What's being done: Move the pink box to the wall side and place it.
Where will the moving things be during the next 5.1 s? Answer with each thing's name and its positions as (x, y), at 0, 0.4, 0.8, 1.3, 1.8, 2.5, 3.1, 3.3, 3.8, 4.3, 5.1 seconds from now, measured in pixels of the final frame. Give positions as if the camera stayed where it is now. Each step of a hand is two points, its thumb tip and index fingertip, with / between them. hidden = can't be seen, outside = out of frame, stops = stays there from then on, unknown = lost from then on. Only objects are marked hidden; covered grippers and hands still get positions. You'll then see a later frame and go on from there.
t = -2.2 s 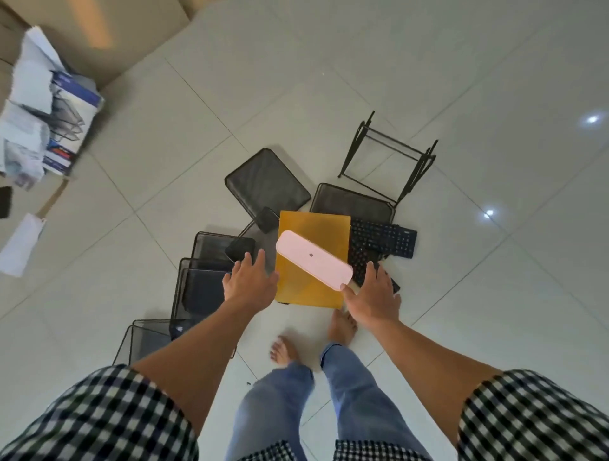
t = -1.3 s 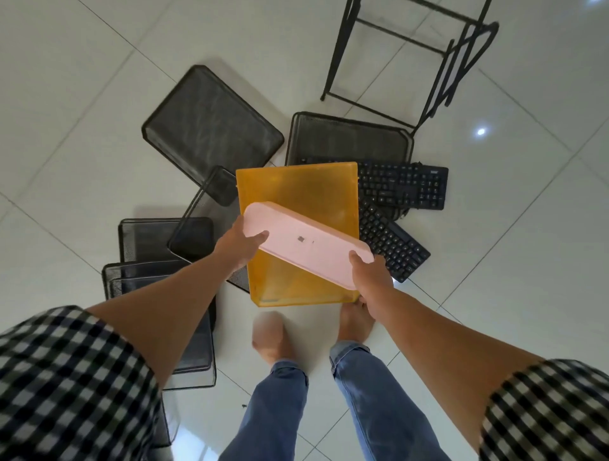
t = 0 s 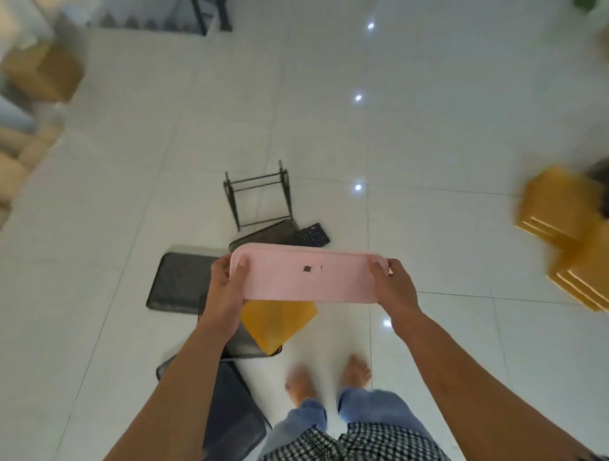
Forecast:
pink oblong box: (308, 274) (445, 278) outside outside outside outside outside outside outside outside outside
left hand: (247, 255)/(241, 257) (376, 238)/(367, 239) outside outside outside outside outside outside outside outside outside
right hand: (375, 259)/(377, 263) (539, 291)/(511, 299) outside outside outside outside outside outside outside outside outside

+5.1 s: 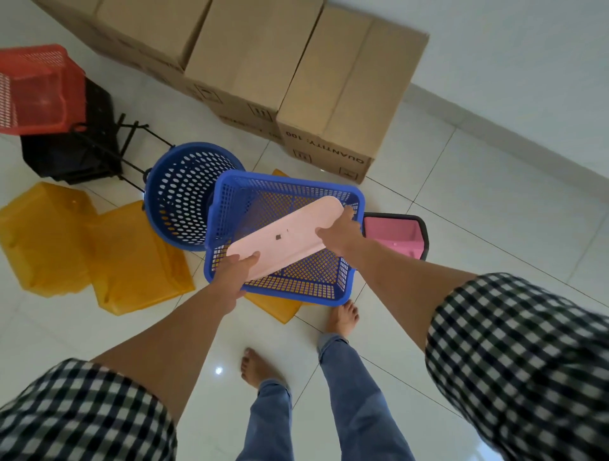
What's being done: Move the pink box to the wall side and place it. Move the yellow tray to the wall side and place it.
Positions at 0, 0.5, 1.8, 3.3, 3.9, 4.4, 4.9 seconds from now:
left hand: (255, 250)/(241, 255) (266, 252)/(250, 251) outside outside outside outside outside
right hand: (317, 227)/(350, 208) (315, 238)/(340, 217) outside outside outside outside outside

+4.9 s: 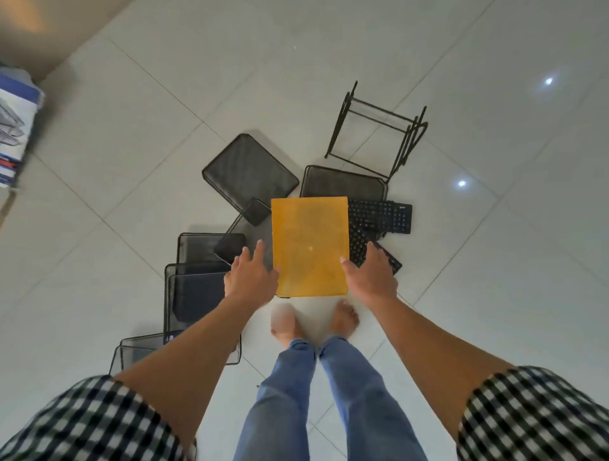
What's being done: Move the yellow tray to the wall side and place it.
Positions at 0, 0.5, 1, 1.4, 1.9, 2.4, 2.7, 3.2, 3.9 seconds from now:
yellow plastic tiered tray: (310, 247) (310, 243) (308, 243) (319, 243) (386, 257) outside outside outside outside
left hand: (277, 264)/(257, 238) (282, 252)/(265, 246) (271, 256)/(268, 254) (259, 259)/(260, 254) (291, 261)/(291, 247) (589, 398)/(560, 365) outside outside outside
right hand: (343, 256)/(371, 242) (341, 246)/(351, 241) (348, 251)/(343, 249) (386, 255)/(376, 263) (487, 327)/(493, 308) outside outside outside outside

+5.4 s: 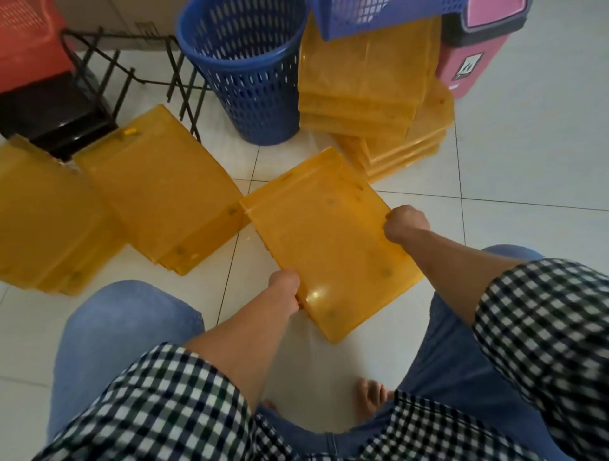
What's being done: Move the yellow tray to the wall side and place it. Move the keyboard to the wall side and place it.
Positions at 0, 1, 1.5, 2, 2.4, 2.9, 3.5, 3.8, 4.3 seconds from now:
yellow plastic tiered tray: (332, 243) (325, 229) (323, 223) (315, 216) stops
left hand: (296, 276)/(302, 273) (292, 257)/(293, 255) (294, 255)/(294, 256) (285, 254)/(258, 254) (56, 207)/(34, 184) unknown
right hand: (395, 223)/(392, 223) (395, 219)/(392, 218) (398, 211)/(397, 202) (376, 211)/(401, 175) (317, 97)/(381, 44) unknown

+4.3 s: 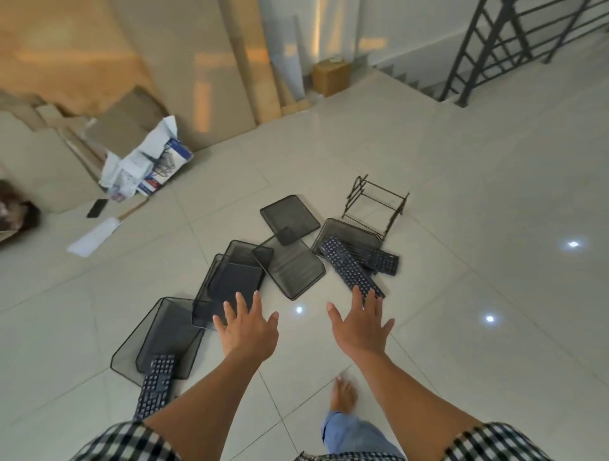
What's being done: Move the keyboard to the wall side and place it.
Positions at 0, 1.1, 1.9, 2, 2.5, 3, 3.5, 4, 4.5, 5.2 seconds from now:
black keyboard: (350, 268) (350, 268) (347, 271) (347, 272) (350, 272) (370, 244) (424, 216) (537, 298) outside outside
left hand: (274, 310)/(253, 288) (320, 212)/(311, 201) (346, 268)/(335, 266) (347, 272)/(339, 273) (346, 272)/(349, 272) (364, 245)/(368, 243) (411, 212)/(419, 212) (508, 287)/(526, 285) outside outside
right hand: (331, 303)/(358, 287) (358, 216)/(378, 218) (361, 280)/(373, 277) (359, 283)/(371, 278) (363, 280)/(373, 277) (391, 251)/(401, 256) (477, 241)/(494, 261) (598, 405)/(588, 441) outside unknown

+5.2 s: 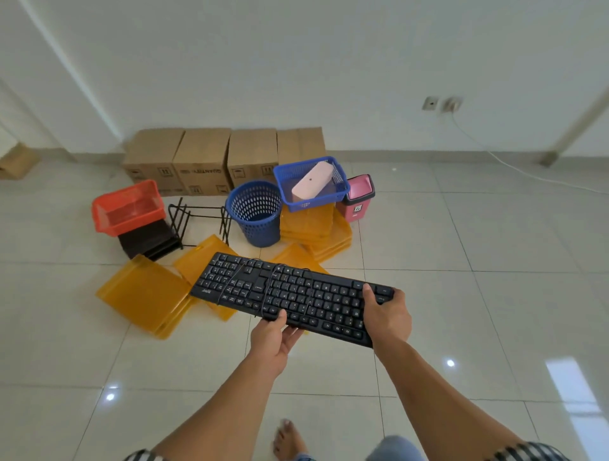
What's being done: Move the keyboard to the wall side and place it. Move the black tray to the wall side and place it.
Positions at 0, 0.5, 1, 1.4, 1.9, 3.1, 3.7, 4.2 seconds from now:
black keyboard: (292, 298) (283, 254) (299, 247) (297, 266) (291, 281) (288, 277) stops
left hand: (287, 316)/(288, 310) (262, 259)/(273, 266) (290, 255)/(293, 258) (291, 274)/(291, 275) (288, 286)/(288, 289) (269, 260)/(252, 259) (255, 318)/(225, 332) outside
right hand: (371, 285)/(382, 295) (345, 236)/(355, 245) (345, 226)/(356, 236) (332, 244)/(343, 252) (322, 262)/(332, 265) (301, 242)/(308, 228) (254, 270)/(246, 251) (251, 440)/(217, 407)

